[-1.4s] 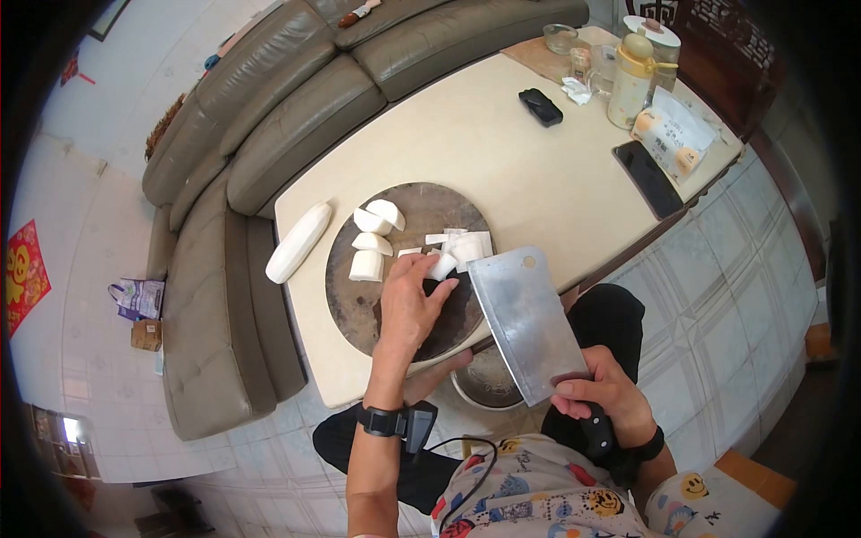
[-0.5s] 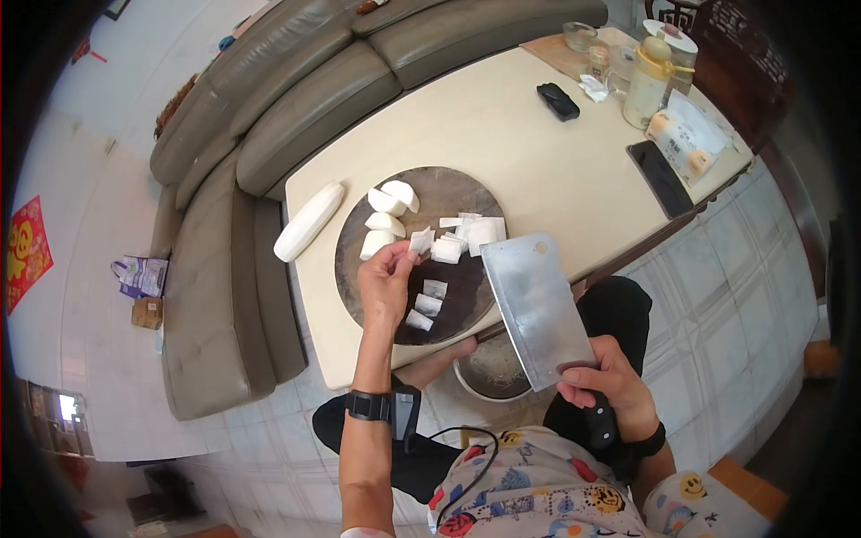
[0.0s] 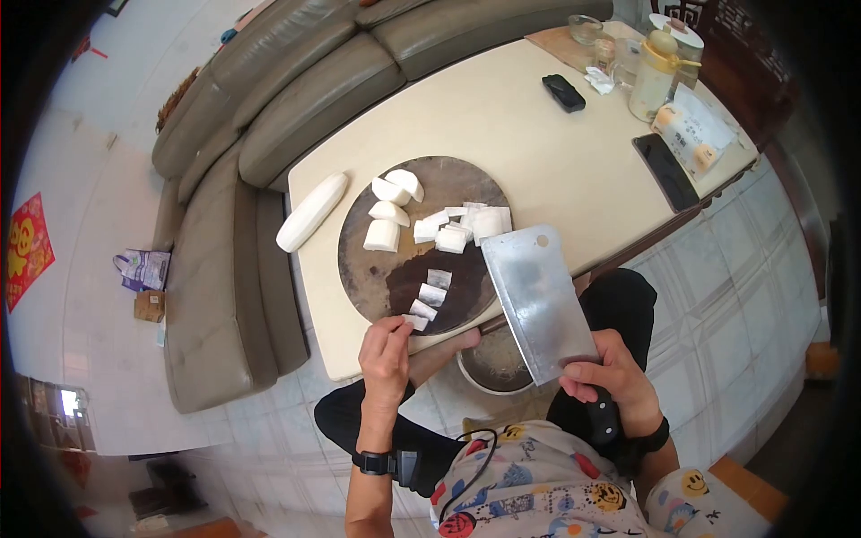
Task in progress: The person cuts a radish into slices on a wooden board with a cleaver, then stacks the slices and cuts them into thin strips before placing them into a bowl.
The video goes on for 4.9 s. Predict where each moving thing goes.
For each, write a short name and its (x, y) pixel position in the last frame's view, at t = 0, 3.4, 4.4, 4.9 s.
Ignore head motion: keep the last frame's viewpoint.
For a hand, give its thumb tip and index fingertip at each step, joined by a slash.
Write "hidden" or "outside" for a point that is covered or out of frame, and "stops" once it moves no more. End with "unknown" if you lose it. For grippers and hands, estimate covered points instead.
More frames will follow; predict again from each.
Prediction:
steel cleaver with black handle: (543, 317) (505, 318) (473, 264) (448, 283)
thin radish slices and strips: (430, 296) (430, 296) (430, 287) (430, 257)
left hand: (401, 331)/(406, 324) (377, 278)/(373, 279) (427, 291)/(422, 280) (451, 311)/(447, 292)
right hand: (573, 370)/(570, 381) (523, 392)/(511, 378) (523, 301)/(523, 288) (525, 322)/(503, 286)

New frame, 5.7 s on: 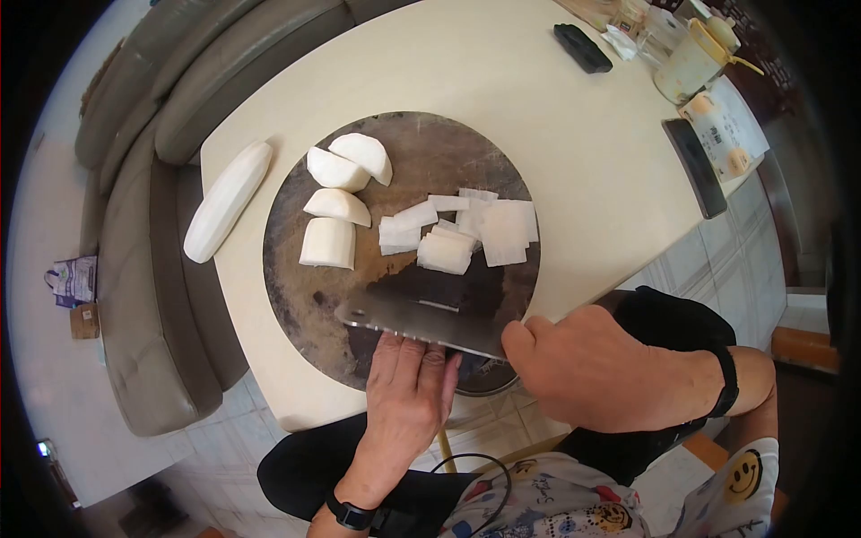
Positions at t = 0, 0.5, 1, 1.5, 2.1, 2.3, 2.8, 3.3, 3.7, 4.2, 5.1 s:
steel cleaver with black handle: (433, 324) (401, 325) (422, 338) (407, 318) (390, 324) (403, 322) (393, 329) (406, 329) (406, 332) (386, 347) (399, 341)
left hand: (446, 361)/(441, 333) (449, 368)/(442, 350) (446, 366)/(442, 341) (448, 361)/(437, 339) (448, 367)/(441, 344) (444, 364)/(433, 337) (446, 369)/(437, 344) (446, 366)/(435, 340) (440, 371)/(429, 348) (439, 379)/(434, 362) (443, 379)/(433, 363)
right hand: (548, 375)/(542, 355) (512, 377)/(505, 358) (542, 378)/(531, 361) (519, 375)/(508, 352) (491, 378)/(484, 359) (514, 378)/(510, 363) (498, 383)/(489, 364) (520, 382)/(515, 363) (521, 389)/(521, 371) (495, 401)/(484, 382) (496, 399)/(494, 374)

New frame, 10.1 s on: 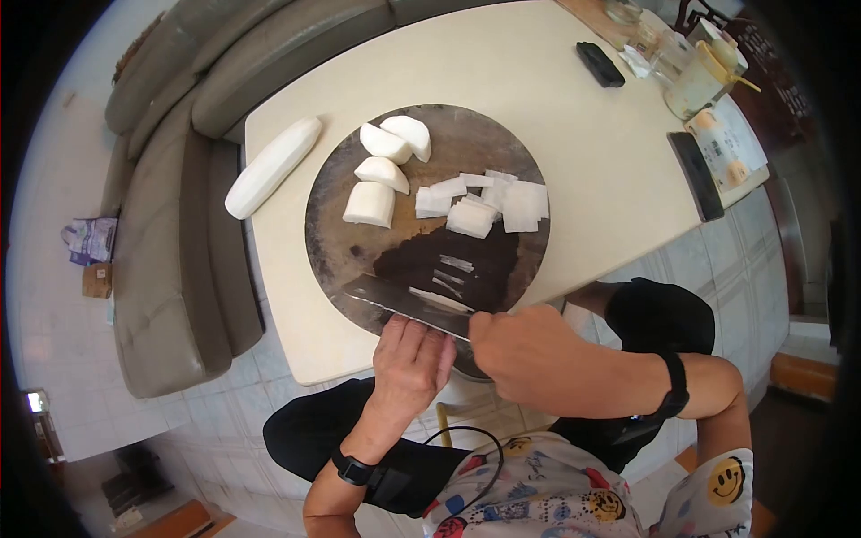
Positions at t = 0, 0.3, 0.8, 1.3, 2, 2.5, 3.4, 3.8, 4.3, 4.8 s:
steel cleaver with black handle: (414, 304) (422, 278) (426, 318) (426, 300) (401, 306) (416, 313) (395, 307) (414, 315) (406, 308) (398, 302)
thin radish slices and strips: (441, 297) (432, 312) (444, 284) stops
left hand: (446, 339)/(441, 322) (435, 337)/(434, 320) (435, 339)/(431, 325) (437, 324)/(433, 314) (433, 334)/(435, 321) stops
right hand: (504, 363)/(498, 344) (502, 337)/(497, 318) (505, 379)/(505, 364) (501, 356)/(500, 338) (484, 358)/(480, 341) (508, 365)/(502, 345) (481, 359)/(476, 344) (506, 367)/(502, 352) (501, 364)/(497, 345) (480, 353)/(477, 335)

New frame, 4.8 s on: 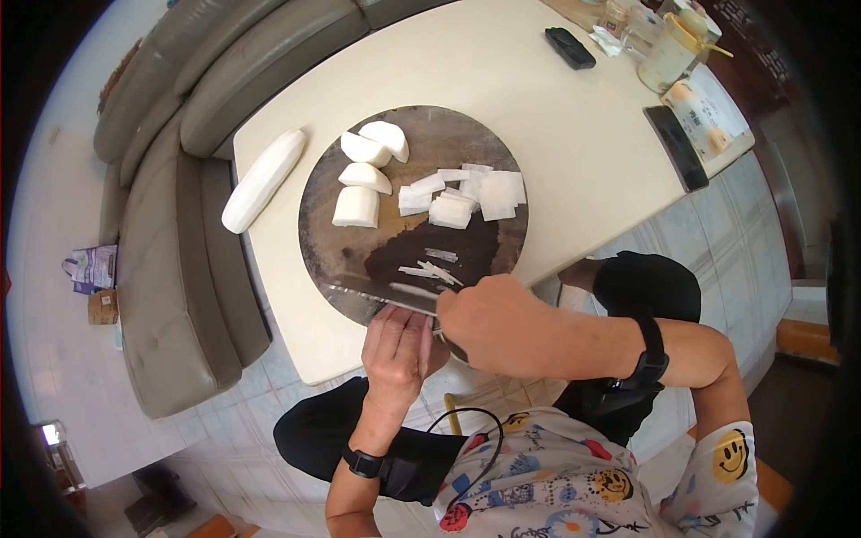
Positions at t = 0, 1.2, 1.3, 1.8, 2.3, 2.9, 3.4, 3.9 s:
steel cleaver with black handle: (387, 296) (389, 306) (387, 301) (419, 264) (417, 276) (414, 287) (417, 293) (406, 290)
left hand: (425, 325)/(420, 315) (418, 328)/(416, 318) (417, 328)/(413, 318) (435, 294)/(429, 283) (428, 300)/(421, 289) (430, 302)/(425, 289) (424, 309)/(424, 296) (425, 307)/(424, 294)
right hand: (469, 338)/(463, 320) (474, 350)/(471, 334) (468, 341)/(462, 325) (500, 308)/(497, 293) (507, 323)/(505, 312) (494, 336)/(490, 319) (500, 339)/(493, 323) (493, 340)/(488, 323)

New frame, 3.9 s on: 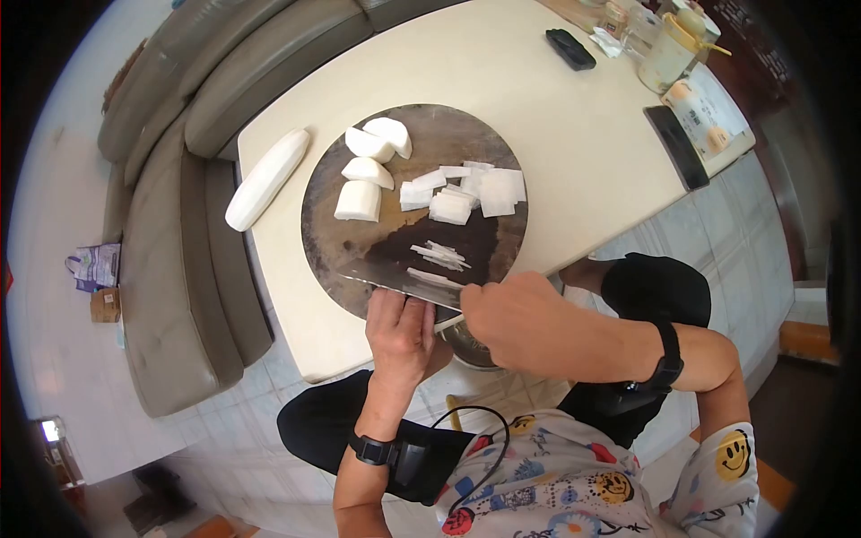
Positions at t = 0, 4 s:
right hand: (493, 334)/(489, 316) (450, 331)/(452, 317)

